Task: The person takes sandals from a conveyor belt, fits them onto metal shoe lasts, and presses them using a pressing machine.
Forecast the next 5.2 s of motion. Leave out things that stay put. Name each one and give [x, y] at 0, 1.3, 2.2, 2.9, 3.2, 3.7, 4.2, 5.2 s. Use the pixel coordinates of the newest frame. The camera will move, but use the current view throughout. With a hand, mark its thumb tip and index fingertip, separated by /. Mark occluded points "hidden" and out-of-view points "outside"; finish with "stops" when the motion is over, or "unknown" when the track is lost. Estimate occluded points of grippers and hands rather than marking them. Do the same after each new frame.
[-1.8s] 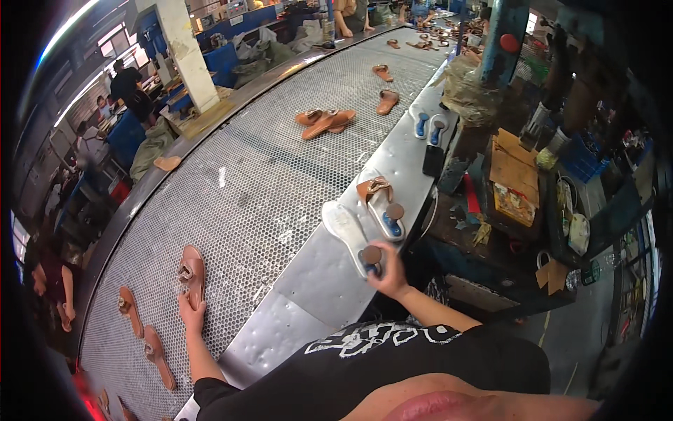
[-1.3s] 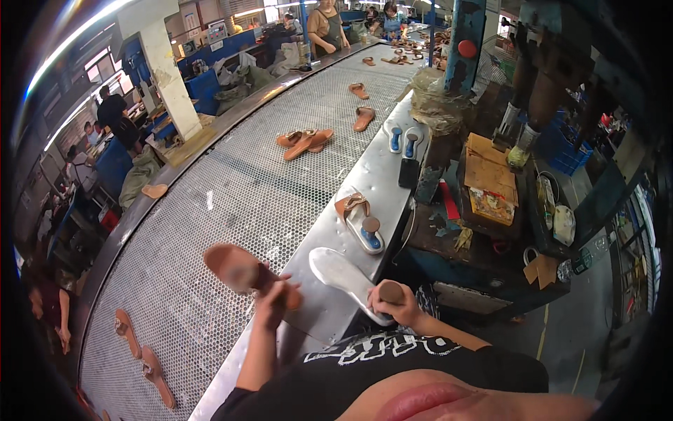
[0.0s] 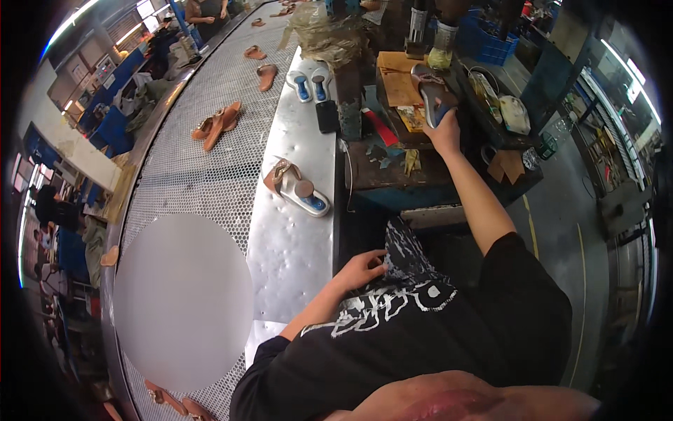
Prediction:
metal shoe last with blue mount: [433, 100] [421, 79] [416, 79] [414, 82] [407, 112] [311, 213] [335, 199] [423, 79]
brown sandal with heart ornament: [429, 86] [419, 73] [417, 70] [416, 74] [406, 98] [243, 164] [215, 165] [215, 165]
brown sandal with heart ornament: [164, 397] [164, 397] [164, 397] [161, 326] [170, 308] [258, 240] [319, 187] [424, 71]
left hand: [386, 267]/[385, 253] [388, 269]/[390, 253] [155, 381]/[149, 388] [178, 346]/[173, 350] [201, 299]/[197, 280] [283, 232]/[286, 217] [366, 226]/[351, 206] [388, 256]/[389, 238]
right hand: [425, 125]/[447, 102] [423, 97]/[440, 83] [418, 103]/[440, 87] [414, 104]/[435, 90] [407, 133]/[424, 116] [358, 253]/[361, 230] [369, 251]/[375, 228] [433, 91]/[451, 79]

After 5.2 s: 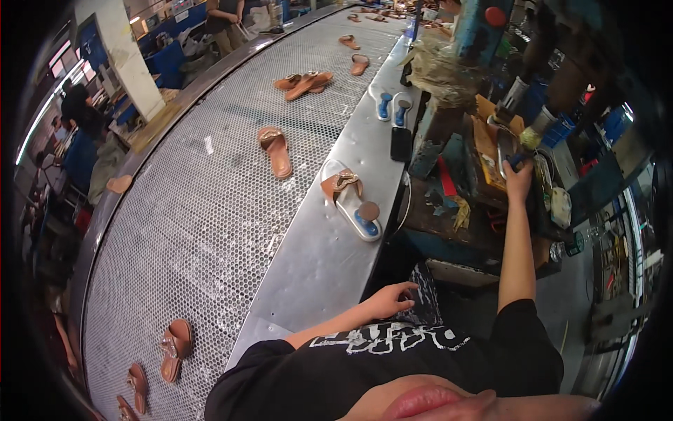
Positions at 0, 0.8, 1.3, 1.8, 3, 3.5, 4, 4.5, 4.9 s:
metal shoe last with blue mount: [509, 151] [501, 168] [394, 245] [307, 261] stops
metal shoe last with blue mount: [351, 201] [351, 201] [351, 201] [351, 201] [386, 257] [471, 237] [499, 168] [503, 153] [495, 140]
brown sandal with heart ornament: [342, 186] [342, 186] [342, 186] [342, 186] [317, 159] [287, 140] stops
brown sandal with heart ornament: [507, 140] [495, 153] [358, 138] [324, 130] stops
brown sandal with heart ornament: [175, 348] [175, 348] [175, 348] [175, 348] [306, 231] [469, 211] [502, 157] [501, 144] [491, 131]
left hand: [412, 303]/[418, 287] [407, 310]/[416, 292] [346, 288]/[332, 250] [204, 321]/[195, 308] [328, 259]/[321, 232] [432, 300]/[428, 267] [408, 317]/[415, 299] [415, 305]/[421, 292] [402, 300]/[415, 285]
right hand: [506, 161]/[524, 156] [481, 187]/[502, 178] [399, 302]/[418, 281] [334, 294]/[327, 265] [393, 303]/[411, 281] [458, 268]/[478, 244] [482, 191]/[502, 172] [497, 162]/[512, 151] [498, 157]/[511, 153]

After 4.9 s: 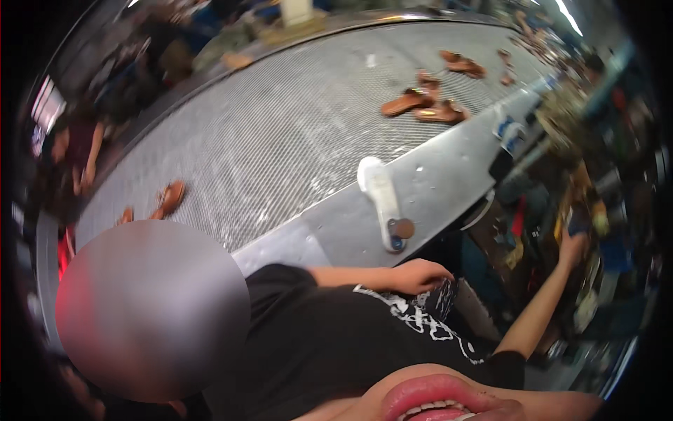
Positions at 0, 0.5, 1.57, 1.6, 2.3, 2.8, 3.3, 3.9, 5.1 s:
metal shoe last with blue mount: [574, 216] [568, 225] [522, 233] [516, 228] [463, 232] [554, 249] [566, 235] [575, 233] [510, 230]
brown sandal with heart ornament: [576, 205] [572, 217] [517, 207] [508, 199] [368, 95] stops
brown sandal with heart ornament: [168, 200] [175, 191] [298, 147] [330, 158] [471, 207] [568, 227] [572, 226] [574, 222] [520, 211]
brown sandal with heart ornament: [126, 216] [126, 216] [126, 216] [126, 216] [126, 216] [126, 216] [126, 216] [126, 216] [177, 185]
left hand: [435, 285]/[454, 279] [183, 185]/[167, 178] [311, 179]/[320, 173] [339, 199]/[350, 195] [450, 243]/[449, 232] [454, 295]/[463, 284] [429, 315]/[445, 311] [439, 310]/[455, 314] [193, 201]/[180, 202]
right hand: [568, 232]/[579, 236] [552, 230]/[571, 234] [500, 244]/[524, 241] [489, 245]/[515, 238] [426, 287]/[453, 277] [532, 267]/[555, 255] [545, 250]/[565, 246] [563, 237]/[572, 239] [492, 247]/[512, 239]

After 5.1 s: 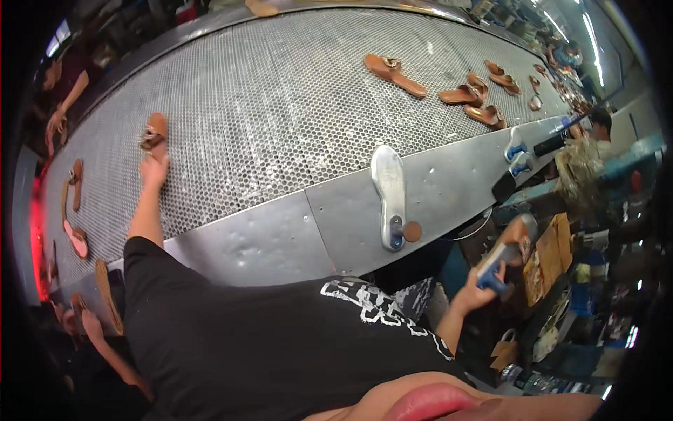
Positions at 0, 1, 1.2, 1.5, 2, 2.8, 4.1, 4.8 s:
metal shoe last with blue mount: [390, 196] [390, 196] [390, 196] [390, 196] [393, 201] [438, 243] [560, 265] [548, 263]
metal shoe last with blue mount: [503, 256] [446, 197] stops
brown sandal with heart ornament: [515, 240] [449, 176] stops
brown sandal with heart ornament: [156, 138] [431, 259] [421, 267] [426, 272] [323, 188] [422, 208] [561, 254] [547, 247]
left hand: [171, 155]/[157, 155] [393, 303]/[402, 283] [390, 303]/[399, 278] [387, 308]/[401, 280] [337, 218]/[347, 210] [417, 243]/[421, 244] [415, 300]/[422, 299] [415, 307]/[434, 287]
right hand: [480, 266]/[501, 264] [474, 246]/[477, 224] [464, 248]/[472, 230] [475, 249]/[472, 231] [381, 253]/[416, 222] [435, 288]/[450, 287] [554, 267]/[562, 277] [527, 259]/[541, 271]

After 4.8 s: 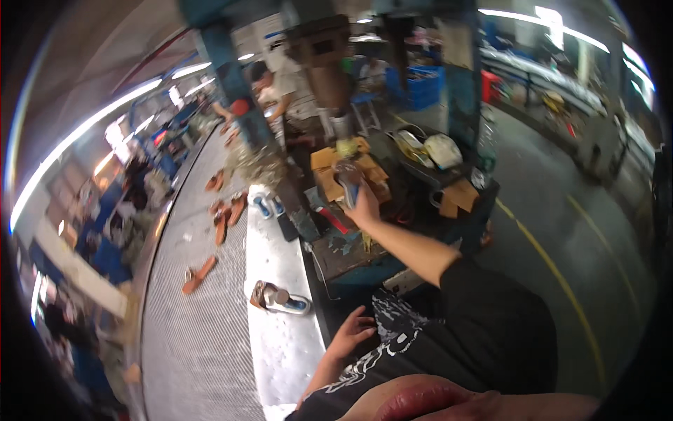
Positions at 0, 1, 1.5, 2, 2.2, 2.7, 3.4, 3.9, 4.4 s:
metal shoe last with blue mount: [349, 183] [280, 335] [289, 337] [283, 335] stops
metal shoe last with blue mount: [282, 300] [282, 300] [282, 300] [282, 300] [276, 300] [289, 317] [356, 200] [363, 173] [358, 166]
brown sandal with heart ornament: [263, 295] [263, 295] [263, 295] [263, 295] [264, 295] [219, 274] stops
brown sandal with heart ornament: [346, 173] [177, 296] [219, 244] stops
brown sandal with heart ornament: hidden hidden hidden outside outside [222, 323] [340, 190] [353, 172] [350, 170]
left hand: [371, 330]/[361, 307] [183, 311]/[182, 307] outside outside outside [247, 310]/[249, 305] [361, 343]/[350, 322] [297, 376]/[276, 369] [321, 355]/[286, 348]
right hand: [346, 208]/[359, 188] [319, 339]/[301, 326] [329, 342]/[310, 324] [309, 312]/[299, 284] [301, 312]/[289, 289] [332, 330]/[322, 310] [369, 223]/[367, 200] [373, 181]/[377, 163] [358, 159]/[362, 148]

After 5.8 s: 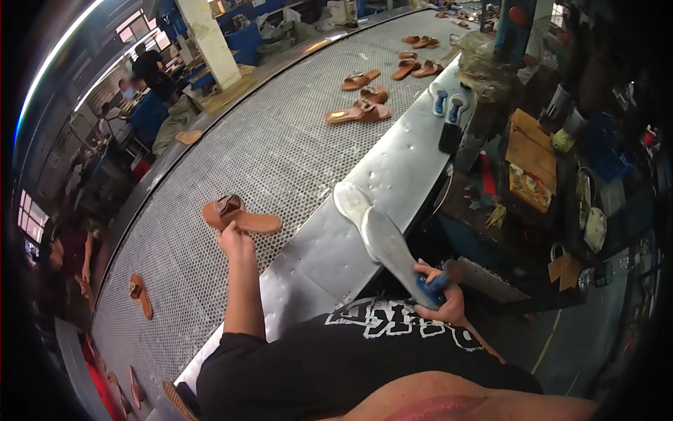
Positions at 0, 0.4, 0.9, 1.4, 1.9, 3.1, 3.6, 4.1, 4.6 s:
metal shoe last with blue mount: [352, 205] [352, 205] [352, 205] [357, 223] [361, 263] [535, 165] [543, 157] [551, 154] [497, 203]
metal shoe last with blue mount: [400, 258] [419, 245] [392, 187] [387, 191] stops
brown sandal with heart ornament: [240, 218] [337, 136] [343, 127] stops
brown sandal with heart ornament: [140, 295] [140, 295] [140, 295] [138, 291] [214, 271] [536, 155] [545, 148] [549, 146] [501, 183]
left hand: [239, 216]/[227, 206] [332, 175]/[329, 165] [170, 266]/[164, 261] [151, 298]/[151, 308] [254, 259]/[244, 240] [423, 293]/[434, 284] [425, 300]/[439, 289] [434, 295]/[445, 280] [438, 272]/[446, 252]
right hand: [414, 313]/[423, 289] [430, 278]/[436, 251] [399, 211]/[405, 189] [388, 247]/[387, 232] [392, 272]/[391, 269] [523, 193]/[542, 177] [539, 173]/[556, 166] [549, 164]/[559, 159] [489, 213]/[509, 200]

